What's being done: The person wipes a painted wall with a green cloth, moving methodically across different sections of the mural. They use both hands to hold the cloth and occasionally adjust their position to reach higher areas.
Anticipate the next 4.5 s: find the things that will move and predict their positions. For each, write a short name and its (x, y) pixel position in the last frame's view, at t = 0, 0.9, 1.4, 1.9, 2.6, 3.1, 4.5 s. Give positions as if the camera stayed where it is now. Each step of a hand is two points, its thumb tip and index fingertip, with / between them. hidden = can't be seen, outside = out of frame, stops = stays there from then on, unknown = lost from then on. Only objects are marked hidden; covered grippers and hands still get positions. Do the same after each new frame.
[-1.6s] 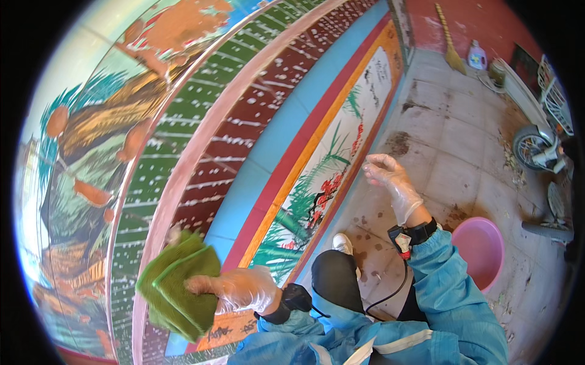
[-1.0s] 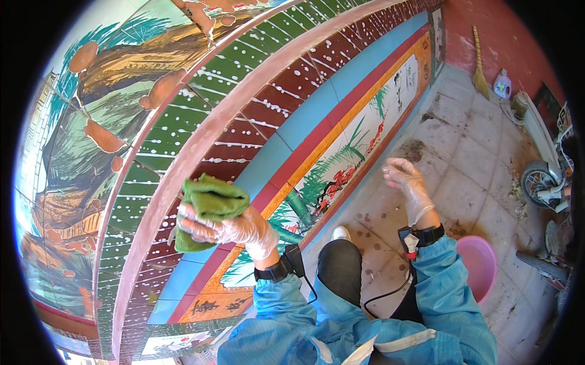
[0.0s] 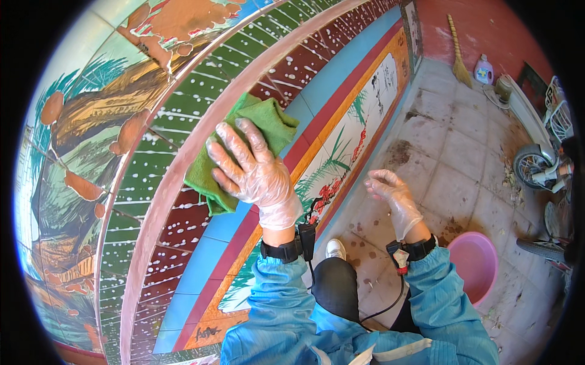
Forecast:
green cloth: (239, 151) (300, 82) (224, 164) (178, 251) (161, 318) (146, 349) outside
left hand: (261, 151)/(242, 121) (316, 84)/(320, 59) (247, 171)/(251, 138) (197, 255)/(197, 235) (169, 315)/(163, 306) (153, 339)/(138, 345) outside
right hand: (373, 182)/(371, 175) (377, 175)/(374, 169) (377, 176)/(375, 170) (384, 183)/(384, 173) (398, 182)/(393, 180) (426, 185)/(420, 182) (457, 182)/(449, 180)

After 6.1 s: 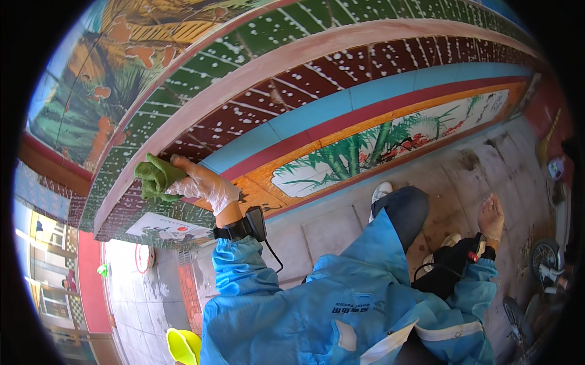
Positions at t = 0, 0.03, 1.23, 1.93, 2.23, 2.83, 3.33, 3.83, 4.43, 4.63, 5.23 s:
green cloth: (159, 178) (161, 176) (272, 109) (335, 81) (356, 71) (354, 77) (310, 100) (267, 124) (212, 48) outside outside
left hand: (175, 158)/(162, 169) (178, 157)/(163, 168) (294, 101)/(247, 95) (348, 92)/(343, 60) (371, 85)/(366, 51) (357, 86)/(374, 65) (315, 108)/(338, 88) (274, 130)/(289, 111) (201, 43)/(195, 22) outside outside
right hand: (493, 204)/(491, 198) (494, 204)/(492, 198) (490, 204)/(488, 197) (489, 202)/(489, 196) (493, 200)/(491, 193) (490, 198)/(488, 191) (481, 196)/(480, 190) (480, 197)/(480, 190) (481, 197)/(479, 191) (485, 195)/(482, 190) (486, 193)/(483, 188)

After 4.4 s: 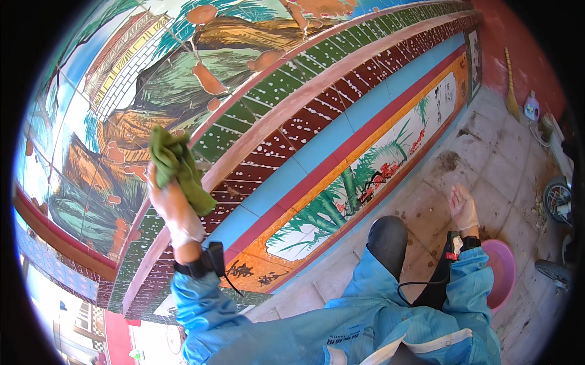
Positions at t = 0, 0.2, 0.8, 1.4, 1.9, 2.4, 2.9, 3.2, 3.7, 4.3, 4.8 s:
green cloth: (180, 169) (174, 107) (302, 60) (295, 73) (268, 93) (252, 107) (253, 94) (266, 80) (265, 82) (240, 113) (210, 141)
left hand: (172, 168)/(164, 152) (167, 100)/(170, 96) (285, 70)/(308, 46) (289, 73)/(298, 60) (244, 101)/(276, 90) (238, 128)/(260, 105) (254, 100)/(252, 78) (277, 79)/(268, 64) (285, 89)/(265, 61) (250, 122)/(233, 89) (218, 152)/(201, 121)

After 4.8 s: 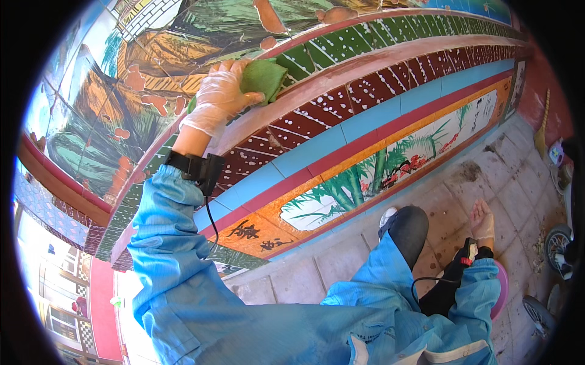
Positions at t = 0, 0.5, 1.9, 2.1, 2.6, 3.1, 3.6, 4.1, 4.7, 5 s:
green cloth: (251, 83) (219, 107) (160, 158) (160, 158) (161, 158) (165, 156) (180, 139) (219, 104) (264, 70) (296, 51)
left hand: (258, 97)/(246, 59) (226, 120)/(216, 83) (167, 170)/(156, 141) (167, 170)/(155, 142) (167, 169)/(153, 142) (170, 167)/(155, 141) (183, 148)/(172, 121) (221, 111)/(214, 84) (267, 76)/(260, 50) (301, 57)/(291, 32)
right hand: (480, 206)/(478, 200) (480, 206)/(478, 199) (486, 203)/(482, 199) (488, 202)/(482, 200) (486, 204)/(482, 200) (469, 199)/(466, 196) (450, 176)/(449, 176) (452, 181)/(449, 181) stops

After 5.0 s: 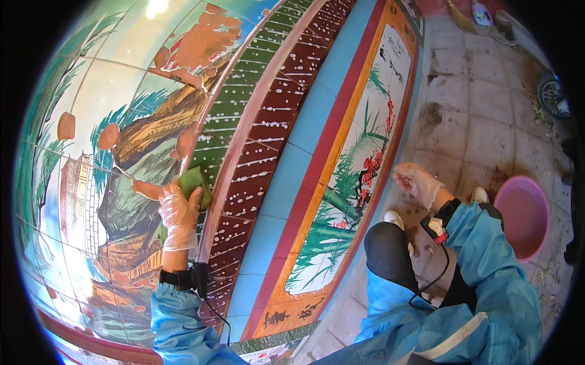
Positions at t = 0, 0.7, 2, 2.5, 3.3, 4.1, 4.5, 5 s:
green cloth: (191, 189) (210, 132) (238, 71) (249, 53) (265, 32) (283, 12) (286, 13) (276, 24)
left hand: (197, 191)/(176, 178) (218, 132)/(195, 127) (248, 70)/(222, 68) (262, 52)/(237, 49) (279, 29)/(255, 27) (294, 9)/(272, 7) (292, 11)/(272, 6) (284, 25)/(255, 25)
right hand: (400, 170)/(398, 169) (393, 171)/(392, 172) (395, 164)/(392, 166) (397, 140)/(393, 142) (391, 129)/(390, 132) (391, 108)/(389, 112) (405, 101)/(401, 104) (407, 109)/(405, 111)

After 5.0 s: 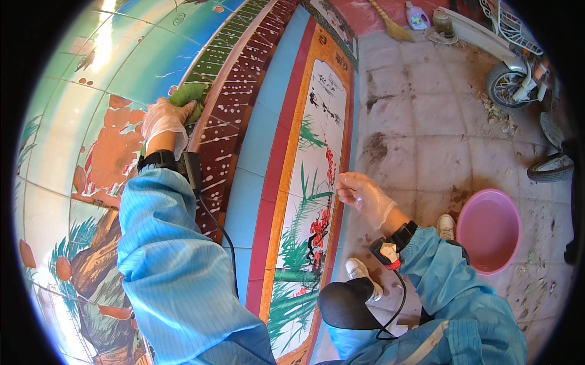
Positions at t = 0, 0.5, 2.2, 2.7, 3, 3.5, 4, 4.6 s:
green cloth: (186, 102) (164, 163) (157, 320) (155, 301) (152, 267) (153, 223) (158, 197) (161, 183)
left hand: (193, 104)/(166, 107) (170, 170)/(145, 160) (161, 329)/(134, 307) (157, 308)/(134, 298) (153, 273)/(131, 263) (154, 227)/(136, 230) (158, 201)/(140, 204) (161, 186)/(142, 187)
right hand: (344, 177)/(342, 179) (350, 196)/(347, 196) (352, 221)/(348, 222) (339, 222)/(338, 220) stops

